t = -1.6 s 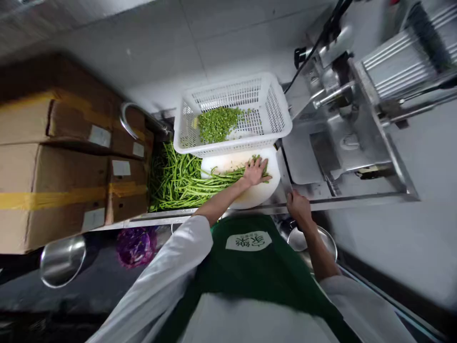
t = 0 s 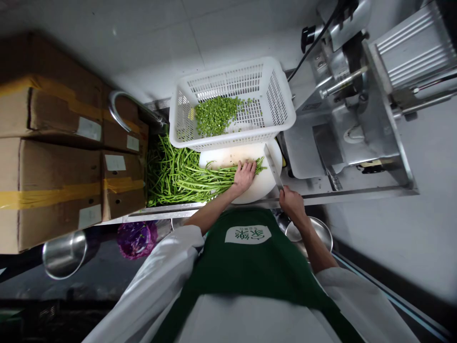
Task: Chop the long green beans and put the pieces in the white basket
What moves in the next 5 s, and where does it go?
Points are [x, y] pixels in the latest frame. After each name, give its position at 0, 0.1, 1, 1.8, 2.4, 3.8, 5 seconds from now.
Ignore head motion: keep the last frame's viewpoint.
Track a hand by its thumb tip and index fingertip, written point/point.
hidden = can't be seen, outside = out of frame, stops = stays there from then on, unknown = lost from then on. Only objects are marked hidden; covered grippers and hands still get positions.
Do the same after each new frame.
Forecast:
steel kitchen cleaver: [273, 169] [273, 169] [279, 166] [269, 170] [265, 164] [259, 165] [255, 165]
left hand: [255, 173]/[257, 163] [255, 174]/[257, 162] [261, 168]/[261, 165] [261, 168]/[261, 167] [259, 168]/[261, 166] [253, 170]/[254, 166] [244, 170]/[246, 167]
right hand: [281, 192]/[282, 192] [281, 191]/[283, 191] [287, 187]/[290, 185] [282, 191]/[282, 188] [274, 186]/[276, 185] [267, 184]/[269, 183] [262, 187]/[264, 185]

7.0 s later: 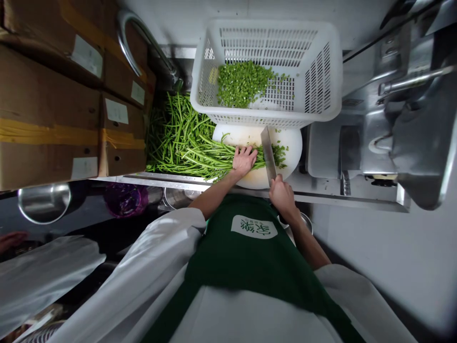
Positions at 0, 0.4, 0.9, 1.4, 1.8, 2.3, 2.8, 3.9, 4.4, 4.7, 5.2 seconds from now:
steel kitchen cleaver: [269, 156] [263, 151] [262, 153] [257, 149] [272, 160] [262, 156] [263, 158] [263, 153] [258, 153] [259, 158] [257, 157]
left hand: [255, 156]/[256, 153] [256, 157]/[257, 153] [255, 155]/[255, 152] [253, 158]/[249, 145] [242, 166]/[242, 145] [249, 155]/[247, 145] [247, 156]/[249, 151] stops
right hand: [273, 182]/[274, 181] [268, 176]/[269, 175] [267, 176]/[268, 175] [261, 175]/[262, 174] [271, 177]/[269, 178] [270, 178]/[268, 176] [273, 180]/[273, 181] [270, 176]/[272, 177] [266, 174]/[267, 175] [266, 179]/[269, 180] [265, 180]/[266, 180]

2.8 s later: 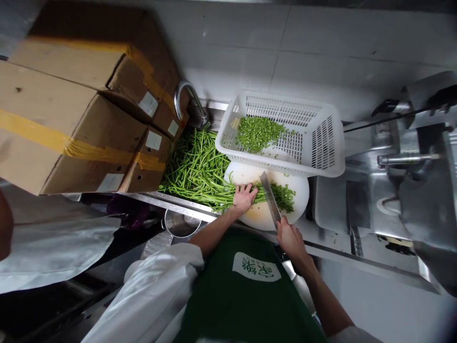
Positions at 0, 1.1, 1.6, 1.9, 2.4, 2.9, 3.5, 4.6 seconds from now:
steel kitchen cleaver: [271, 200] [271, 195] [267, 194] [267, 199] [265, 198] [260, 192] [264, 195] [262, 196]
left hand: [256, 194]/[257, 189] [256, 194]/[259, 188] [256, 194]/[259, 189] [256, 194]/[260, 189] [255, 193]/[258, 188] [248, 210]/[245, 183] [251, 196]/[251, 187] [251, 196]/[255, 191]
right hand: [280, 224]/[279, 225] [277, 219]/[278, 220] [272, 216]/[273, 217] [272, 222]/[274, 223] [271, 222]/[272, 223] [268, 219]/[267, 217] [273, 221]/[272, 220] [270, 222]/[272, 221]

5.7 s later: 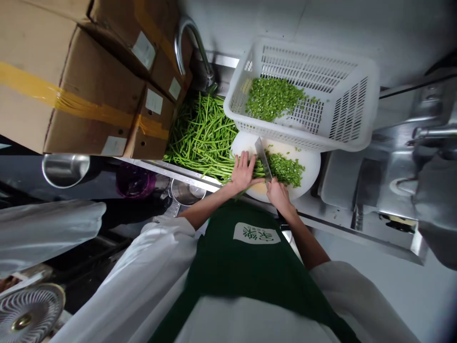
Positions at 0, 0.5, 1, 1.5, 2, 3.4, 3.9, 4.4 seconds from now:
steel kitchen cleaver: [264, 160] [271, 165] [274, 168] [267, 161] [263, 158] [269, 165] [265, 167] [274, 170]
left hand: [261, 178]/[255, 157] [258, 175]/[259, 156] [259, 168]/[259, 165] [259, 168]/[260, 164] [259, 167]/[260, 164] [249, 173]/[245, 152] [256, 182]/[254, 156] [257, 177]/[264, 161]
right hand: [269, 184]/[270, 184] [277, 189]/[277, 188] [280, 193]/[281, 193] [273, 184]/[275, 184] [270, 182]/[271, 182] [274, 186]/[274, 185] [273, 189]/[272, 188] [277, 191]/[277, 191]

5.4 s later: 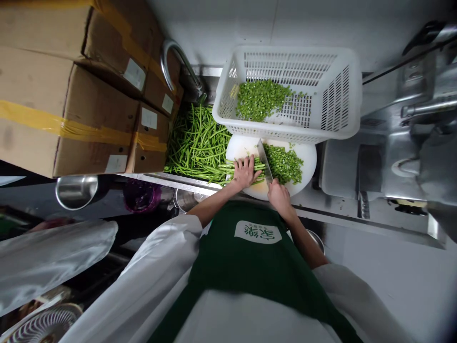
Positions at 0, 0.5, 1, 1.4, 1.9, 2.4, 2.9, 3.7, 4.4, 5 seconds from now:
steel kitchen cleaver: [265, 162] [267, 163] [263, 165] [259, 158] [256, 158] [262, 160] [264, 161] [261, 161] [258, 167] [253, 162]
left hand: [260, 172]/[252, 154] [250, 180]/[245, 156] [250, 177]/[245, 161] [249, 177]/[246, 161] [249, 176]/[246, 162] [259, 173]/[252, 158] [253, 169]/[254, 165] stops

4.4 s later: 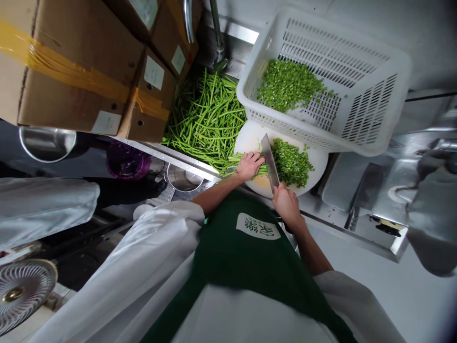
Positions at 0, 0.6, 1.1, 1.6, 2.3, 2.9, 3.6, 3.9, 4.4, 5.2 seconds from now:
steel kitchen cleaver: [270, 163] [266, 157] [264, 160] [262, 154] [272, 161] [275, 160] [267, 160] [264, 152] [263, 156] [261, 158]
left hand: [261, 163]/[264, 159] [260, 162]/[263, 159] [259, 161]/[260, 159] [257, 175]/[252, 151] [263, 167]/[263, 166] [261, 159]/[261, 156] [261, 161]/[263, 157] [260, 160]/[261, 157] [256, 160]/[260, 157] [253, 160]/[255, 154]
right hand: [276, 188]/[278, 189] [271, 182]/[272, 183] [269, 184]/[270, 185] [266, 179]/[267, 179] [274, 184]/[275, 184] [276, 186]/[277, 186] [272, 187]/[273, 188] [267, 177]/[269, 177] [266, 183]/[267, 183] [265, 185]/[265, 184]

